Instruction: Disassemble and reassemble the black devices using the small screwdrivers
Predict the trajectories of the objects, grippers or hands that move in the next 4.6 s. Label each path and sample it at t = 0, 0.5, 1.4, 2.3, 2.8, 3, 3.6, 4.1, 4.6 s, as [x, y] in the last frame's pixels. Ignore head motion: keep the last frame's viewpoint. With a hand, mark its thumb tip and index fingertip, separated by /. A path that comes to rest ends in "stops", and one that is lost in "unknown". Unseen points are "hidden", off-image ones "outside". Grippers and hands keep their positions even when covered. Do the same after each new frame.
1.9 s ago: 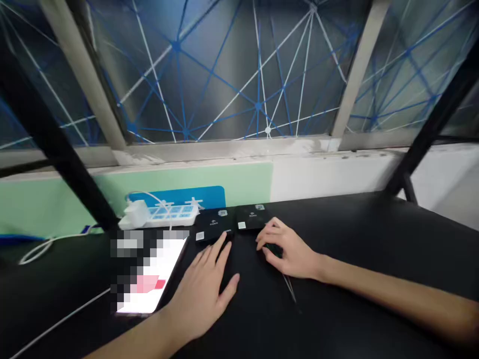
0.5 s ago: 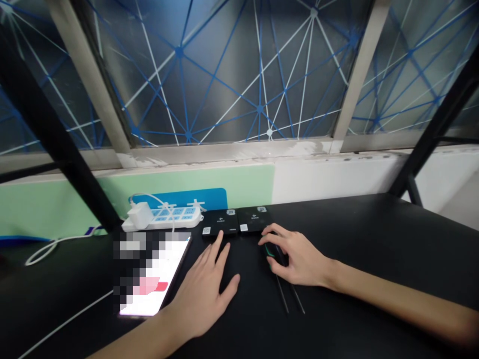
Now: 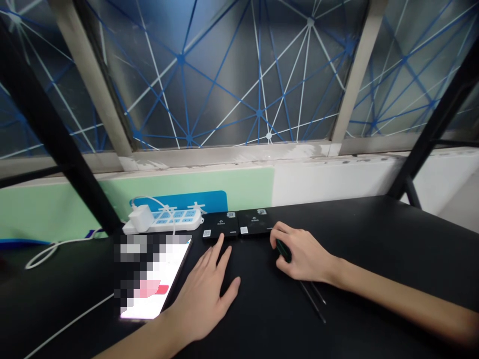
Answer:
green and black screwdriver: [294, 270] [299, 267] [291, 271] [300, 264] [304, 266] [303, 266] [308, 284] stops
purple and red screwdriver: [311, 283] [333, 285] hidden [316, 278] [325, 281] [326, 286] stops
right hand: [286, 257]/[278, 250] [284, 253]/[282, 251] [271, 263]/[260, 252] [284, 252]/[273, 238] [287, 251]/[283, 240] [281, 249]/[280, 239] [263, 253]/[260, 241] [262, 254]/[259, 244] [267, 259]/[259, 250]

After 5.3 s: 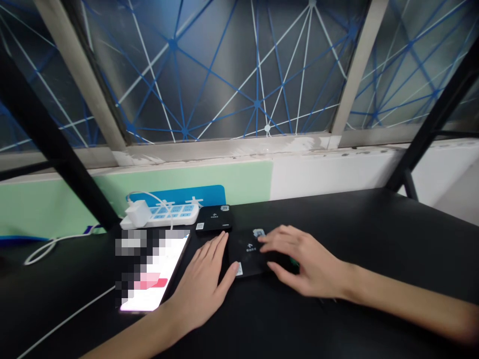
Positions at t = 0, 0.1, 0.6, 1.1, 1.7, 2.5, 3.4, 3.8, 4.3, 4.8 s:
black set-top box with labels: [251, 251] [252, 254] [251, 255] [241, 240] [240, 257] [246, 261] stops
green and black screwdriver: [296, 263] [296, 263] [296, 263] [296, 263] [296, 263] [293, 260] [268, 212] [260, 212] [263, 204] [272, 234]
left hand: [234, 265]/[231, 235] [235, 265]/[229, 234] [233, 261]/[227, 228] [217, 247]/[221, 221] [226, 246]/[233, 243] [236, 265]/[237, 237] [237, 268]/[244, 243] stops
right hand: [272, 267]/[260, 255] [264, 261]/[253, 232] [259, 270]/[248, 226] [266, 244]/[255, 228] [266, 283]/[255, 275] [280, 243]/[285, 234] [278, 201]/[291, 197] [265, 206]/[265, 188] [262, 208]/[263, 204] [271, 235]/[278, 238]

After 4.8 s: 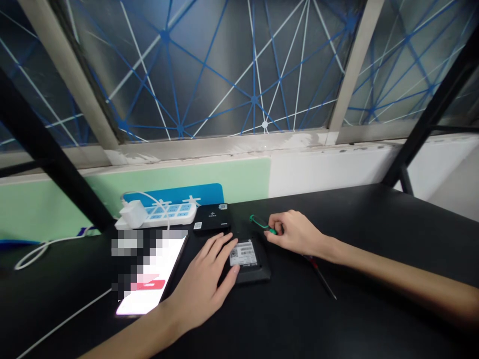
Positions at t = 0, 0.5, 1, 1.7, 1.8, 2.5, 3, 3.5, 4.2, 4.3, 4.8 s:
green and black screwdriver: [271, 231] [273, 252] stops
purple and red screwdriver: [314, 264] [314, 264] [299, 262] [266, 221] [266, 221] [254, 224] [254, 221] [253, 220] [253, 222] [252, 225] [252, 221]
right hand: [271, 232]/[278, 236] [277, 231]/[281, 222] [282, 242]/[279, 237] [278, 205]/[280, 200] [278, 205]/[278, 199] [250, 233]/[252, 228] [251, 231]/[253, 233] [252, 230]/[251, 230] [251, 231]/[253, 232] stops

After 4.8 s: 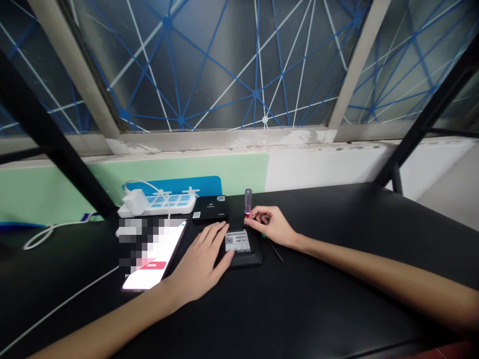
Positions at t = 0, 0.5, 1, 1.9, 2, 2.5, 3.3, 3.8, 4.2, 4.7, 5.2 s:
left hand: [232, 250]/[232, 226] [231, 251]/[232, 227] [227, 251]/[232, 235] [229, 251]/[235, 233] stops

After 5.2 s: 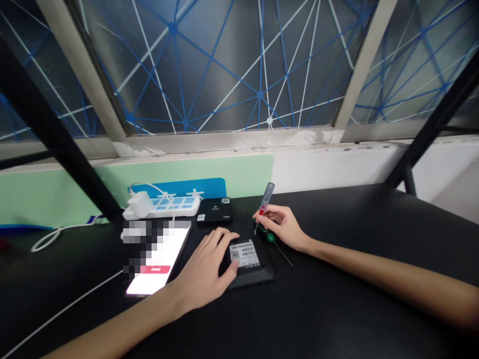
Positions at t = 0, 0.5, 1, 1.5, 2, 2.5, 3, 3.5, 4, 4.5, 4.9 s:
black set-top box with labels: [246, 261] [247, 262] [247, 262] [247, 262] [247, 263] [247, 271] [251, 282] stops
purple and red screwdriver: [262, 209] [268, 223] [265, 227] [265, 227] [272, 228] stops
left hand: [235, 260]/[242, 239] [240, 265]/[251, 243] [243, 266]/[251, 239] [241, 263]/[246, 235] [241, 263]/[244, 238] [235, 254]/[238, 241] [238, 265]/[245, 248] [238, 264]/[250, 244] [237, 267]/[247, 249] [235, 261]/[246, 246] [232, 256]/[244, 246]
right hand: [257, 219]/[254, 219] [261, 220]/[256, 230] [258, 222]/[256, 231] [259, 219]/[258, 229] [262, 216]/[266, 233] stops

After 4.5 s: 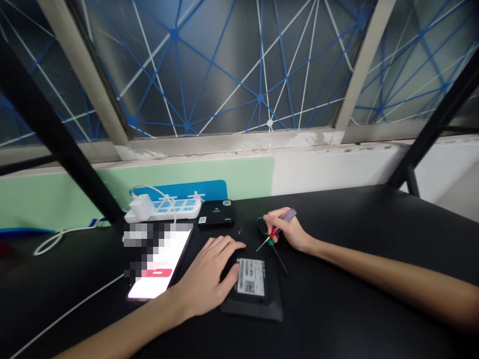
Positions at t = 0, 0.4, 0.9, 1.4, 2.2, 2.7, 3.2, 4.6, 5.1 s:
black set-top box with labels: [251, 284] [251, 283] [251, 282] [251, 281] [248, 274] stops
purple and red screwdriver: [274, 232] [273, 233] [274, 232] [275, 233] [262, 229] [258, 231] [258, 227] [257, 232] [258, 231]
left hand: [237, 264]/[248, 249] [234, 259]/[246, 248] [232, 257]/[244, 250] [232, 256]/[244, 250] [231, 251]/[242, 242] stops
right hand: [263, 216]/[270, 234] [261, 218]/[268, 236] [262, 216]/[270, 235] [262, 218]/[271, 238] [252, 239]/[256, 235] [252, 242]/[255, 235] [259, 231]/[250, 236] [253, 248]/[257, 241] [254, 246]/[251, 235]

